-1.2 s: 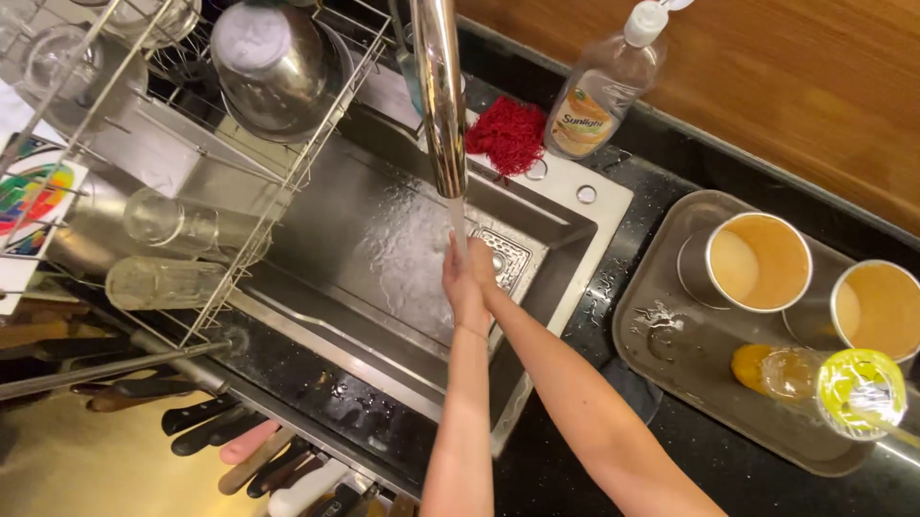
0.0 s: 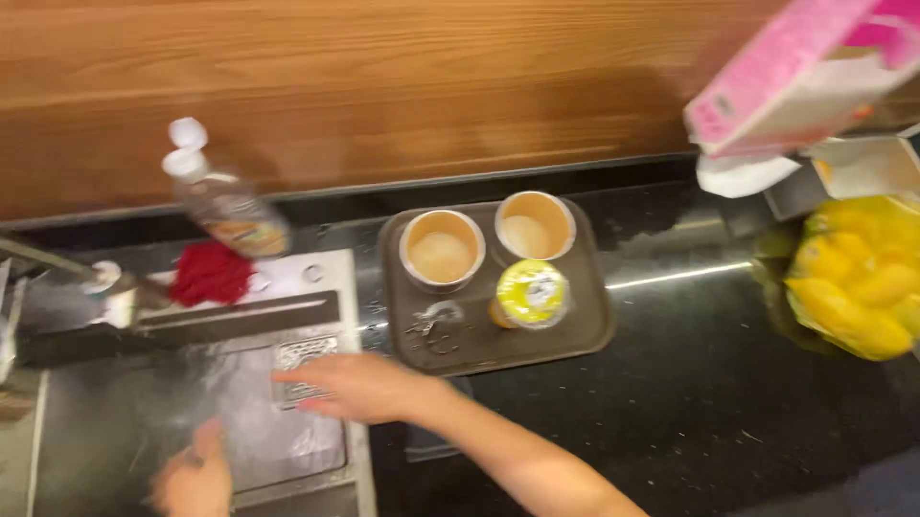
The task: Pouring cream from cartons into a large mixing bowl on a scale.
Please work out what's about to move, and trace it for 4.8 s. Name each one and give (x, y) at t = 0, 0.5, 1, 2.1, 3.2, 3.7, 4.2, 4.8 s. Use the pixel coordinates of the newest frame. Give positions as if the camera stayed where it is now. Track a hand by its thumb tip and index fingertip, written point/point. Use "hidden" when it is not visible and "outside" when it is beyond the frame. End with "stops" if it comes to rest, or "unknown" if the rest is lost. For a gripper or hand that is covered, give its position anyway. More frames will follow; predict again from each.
white paper tissue: (745, 174) (695, 174) (651, 167) outside outside hidden hidden hidden
left hand: (239, 433)/(199, 444) (163, 400)/(132, 397) unknown
right hand: (311, 400)/(288, 372) (758, 167)/(725, 165) (739, 135)/(714, 120) outside outside outside/(732, 513) outside outside

